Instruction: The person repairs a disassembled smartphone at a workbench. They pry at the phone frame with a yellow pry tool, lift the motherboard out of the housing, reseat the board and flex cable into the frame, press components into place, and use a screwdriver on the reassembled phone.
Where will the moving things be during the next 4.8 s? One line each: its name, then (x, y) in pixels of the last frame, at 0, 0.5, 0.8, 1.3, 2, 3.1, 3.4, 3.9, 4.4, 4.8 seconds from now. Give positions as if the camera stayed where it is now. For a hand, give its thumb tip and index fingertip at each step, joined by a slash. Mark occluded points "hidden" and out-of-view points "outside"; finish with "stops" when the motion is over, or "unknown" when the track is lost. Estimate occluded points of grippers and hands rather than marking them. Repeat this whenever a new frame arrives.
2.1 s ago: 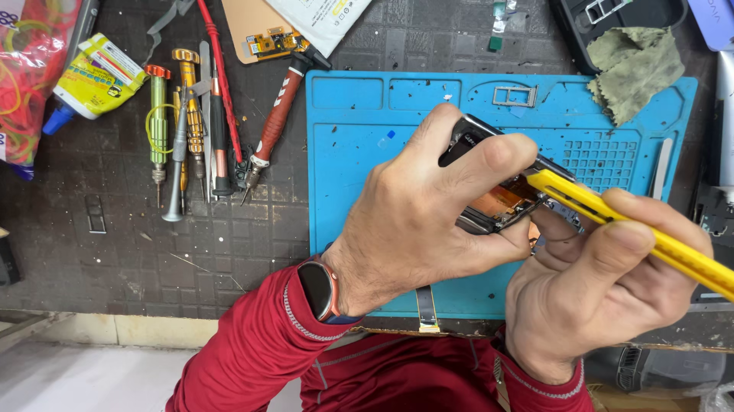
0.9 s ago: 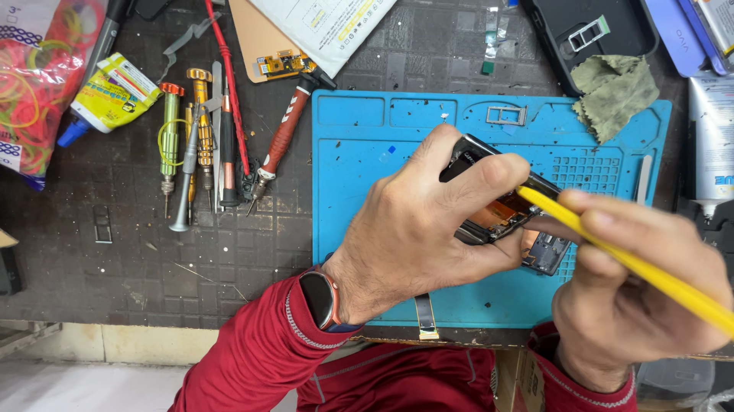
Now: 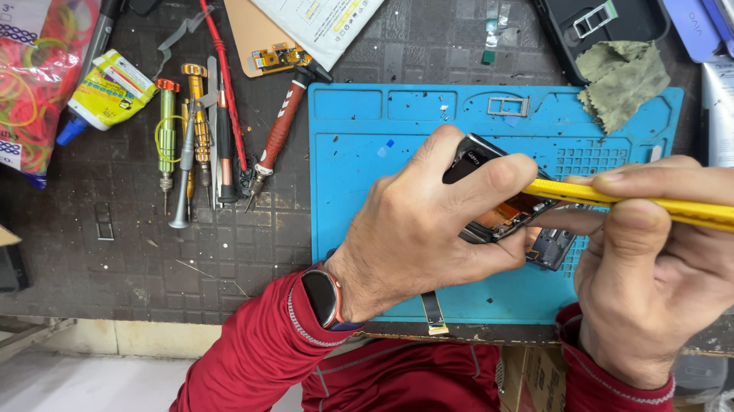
yellow utility knife: (637, 204) (632, 194) (625, 184) (621, 177) (627, 175) (644, 268) (638, 250) (631, 231) (630, 226) (627, 220)
phone frame with battery: (497, 200) (498, 201) (496, 199) (491, 196) (492, 185) (500, 207) (490, 203) (493, 205) stops
left hand: (528, 235)/(532, 166) (533, 235)/(533, 165) (533, 232)/(529, 162) (531, 229)/(522, 163) (520, 225)/(470, 118) (530, 246)/(513, 197) (524, 234)/(516, 185) (525, 235)/(523, 189) stops
right hand: (637, 209)/(619, 199) (638, 198)/(615, 196) (638, 182)/(602, 178) (629, 170)/(603, 172) (616, 187)/(606, 166) (634, 294)/(628, 233) (645, 271)/(621, 233) (646, 265)/(618, 235) (642, 259)/(614, 232) (642, 249)/(615, 228)

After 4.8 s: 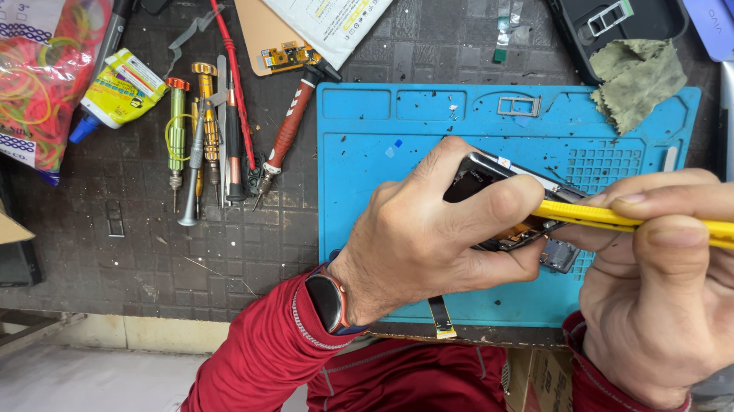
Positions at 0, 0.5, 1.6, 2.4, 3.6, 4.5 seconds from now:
yellow utility knife: (640, 223) (636, 229) (631, 216) (637, 192) (615, 105) (615, 105)
phone frame with battery: (507, 206) (506, 202) (500, 190) (499, 182) (496, 169) (505, 178)
left hand: (539, 237)/(538, 191) (537, 235)/(534, 192) (506, 199)/(514, 168) (500, 187)/(462, 144) (478, 195)/(460, 160) (493, 216)/(470, 168)
right hand: (655, 253)/(626, 231) (650, 253)/(623, 232) (644, 231)/(610, 223) (676, 206)/(627, 197) (516, 185)/(546, 159) (543, 183)/(565, 196)

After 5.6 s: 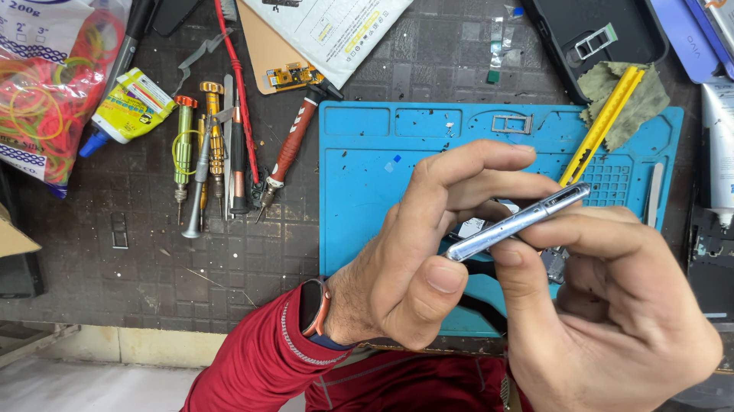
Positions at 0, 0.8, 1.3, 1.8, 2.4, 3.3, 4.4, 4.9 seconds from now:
yellow utility knife: (600, 128) (600, 128) (600, 128) (600, 128) (610, 116) (704, 108) stops
phone frame with battery: (510, 227) (476, 216) (330, 148) (300, 147) (338, 180) (293, 160) (371, 166) (336, 11)
dark blue phone frame with white stickers: (487, 223) (487, 223) (487, 223) (487, 223) (487, 223) (494, 225) (461, 221) (461, 221)
small black camera module: hidden (645, 247) (705, 234) hidden hidden hidden hidden hidden
left hand: (441, 271)/(498, 155) (406, 203)/(474, 148) (158, 109)/(298, 76) (176, 52)/(299, 44) (282, 52)/(384, 77) (212, 21)/(342, 43) (238, 60)/(358, 46) (111, 109)/(179, 73)
right hand: (507, 244)/(542, 228) (590, 235)/(613, 231) (674, 241)/(673, 242) (669, 254)/(654, 262) (579, 132)/(612, 148) (513, 268)/(529, 182) (436, 192)/(439, 226) outside/(401, 1)

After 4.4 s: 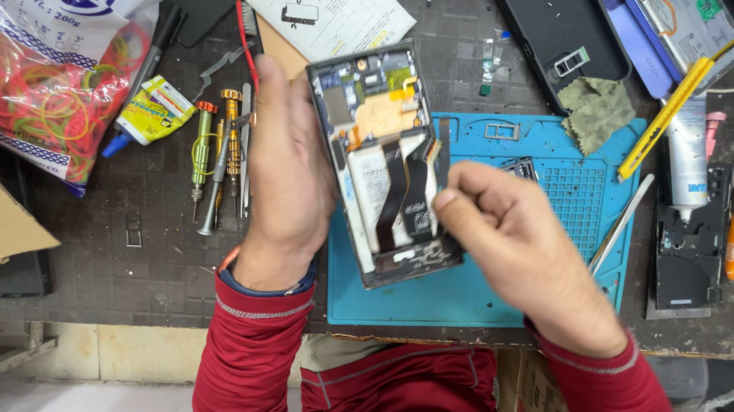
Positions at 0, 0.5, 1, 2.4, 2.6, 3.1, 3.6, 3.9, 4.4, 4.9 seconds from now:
phone frame with battery: (384, 162) (353, 28) (330, 39) stops
dark blue phone frame with white stickers: (518, 174) (518, 174) (518, 174) (485, 213) (492, 220) (480, 224) (482, 236) (482, 239) stops
small black camera module: hidden hidden hidden (595, 216) (578, 216) (548, 216) (534, 211) (503, 201) (503, 200) (500, 196)
left hand: (258, 69)/(365, 59) (141, 110)/(201, 80) (271, 118)/(271, 84) (510, 254)/(457, 162) (520, 239)/(490, 176) (473, 190)/(498, 177) (474, 192)/(502, 190) (481, 201)/(504, 204) (486, 203)/(502, 219) (489, 202)/(503, 211)
right hand: (435, 192)/(438, 223) (384, 2)/(399, 21) (419, 10)/(417, 24) (599, 219)/(595, 210) (583, 217)/(593, 204) (546, 219)/(558, 206) (534, 220)/(562, 200) (503, 209)/(524, 189) (506, 207)/(525, 186) (503, 207)/(520, 183)

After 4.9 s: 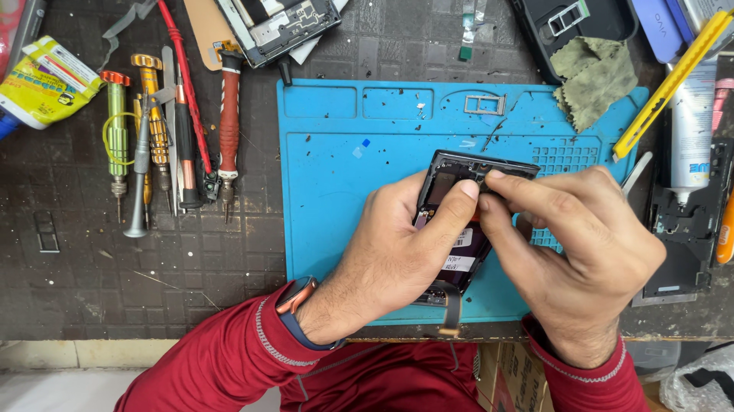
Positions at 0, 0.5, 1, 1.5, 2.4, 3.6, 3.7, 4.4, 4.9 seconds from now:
phone frame with battery: (273, 14) (273, 14) (273, 14) (273, 14) (273, 14) (273, 14) (273, 14) outside outside
dark blue phone frame with white stickers: (464, 232) (462, 231) (458, 233) (455, 234) (447, 196) (419, 236) (413, 239) (413, 233) (430, 223)
left hand: (469, 188)/(485, 195) (470, 186)/(483, 197) (472, 194)/(486, 189) (471, 194)/(478, 194) (416, 251)/(437, 144) (391, 260)/(416, 181) (390, 262)/(413, 186) (388, 268)/(407, 199) (393, 266)/(433, 176)
right hand: (485, 192)/(503, 167) (537, 179)/(560, 150) (537, 184)/(542, 172) (499, 194)/(498, 170) (516, 192)/(504, 161) (356, 97)/(402, 21) (293, 64)/outside (235, 24)/outside outside

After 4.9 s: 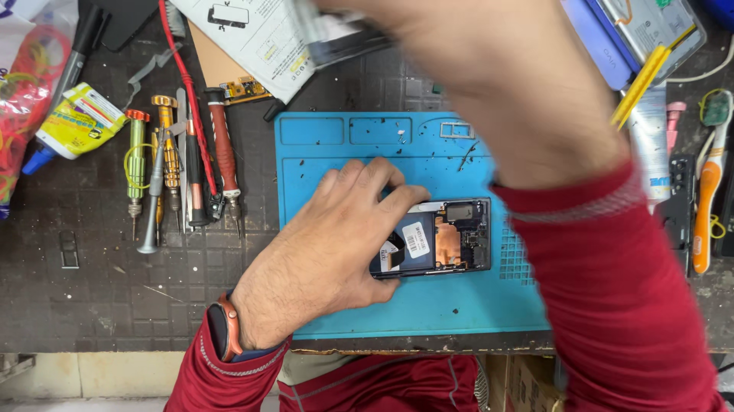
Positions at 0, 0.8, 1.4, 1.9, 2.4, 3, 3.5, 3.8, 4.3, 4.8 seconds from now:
phone frame with battery: (344, 17) (499, 128) (473, 198) (465, 207) (469, 210) (375, 112) (189, 38) (163, 32) (198, 34) (198, 34)
left hand: (387, 281)/(421, 194) (388, 299)/(405, 193) (422, 230)/(420, 201) (420, 238)/(416, 212) (425, 240)/(420, 211) (347, 139)/(343, 140) (190, 58)/(178, 42) (181, 56)/(157, 38) (225, 74)/(200, 44) (408, 246)/(385, 175)
right hand: (354, 12)/outside (492, 198)/(495, 134) (473, 258)/(465, 191) (471, 267)/(461, 194) (480, 268)/(470, 190) (526, 210)/(544, 132) unknown

